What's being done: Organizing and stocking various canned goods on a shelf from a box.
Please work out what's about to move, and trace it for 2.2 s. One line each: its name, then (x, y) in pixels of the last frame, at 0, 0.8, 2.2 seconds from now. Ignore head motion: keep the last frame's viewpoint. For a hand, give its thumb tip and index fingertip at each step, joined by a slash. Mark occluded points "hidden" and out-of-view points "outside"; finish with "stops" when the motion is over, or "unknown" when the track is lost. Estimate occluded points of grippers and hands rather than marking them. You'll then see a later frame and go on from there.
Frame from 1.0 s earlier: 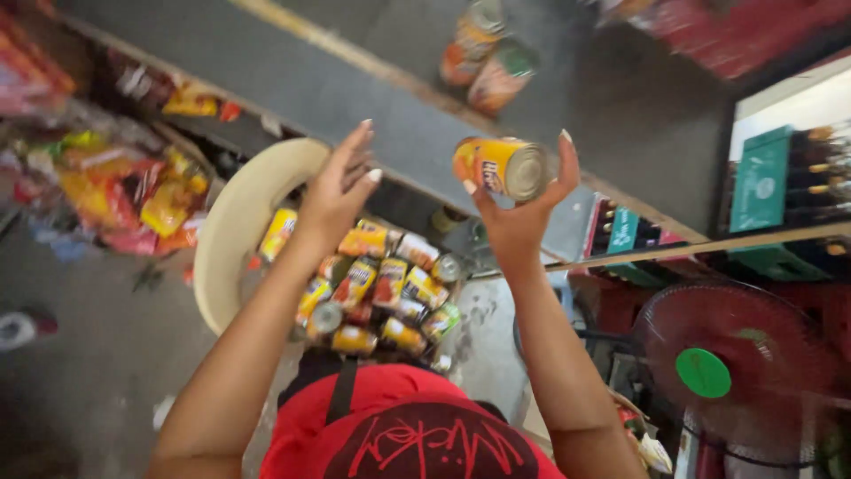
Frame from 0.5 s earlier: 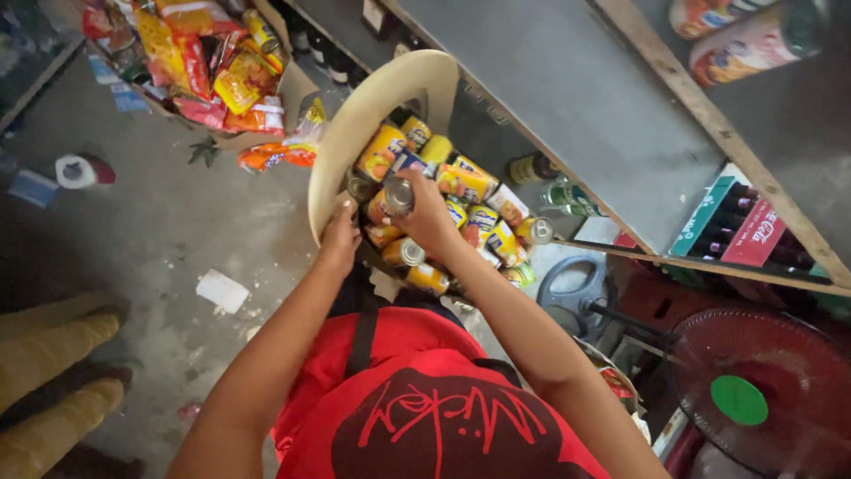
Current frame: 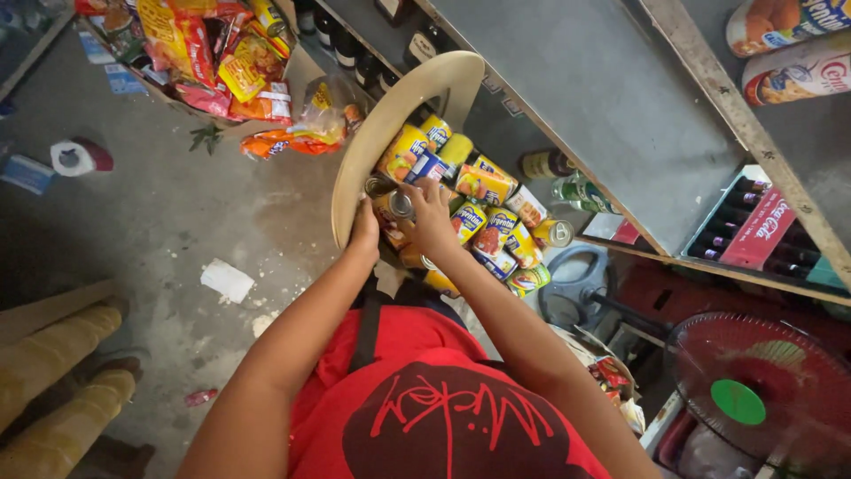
yellow Hunt's can: (394, 206) (418, 199) hidden
red and white can with silver lid: hidden (349, 197) outside
left hand: (365, 194)/(386, 200) (332, 183)/(350, 181) (818, 119)/outside
right hand: (397, 224)/(403, 186) (424, 224)/(438, 184) outside

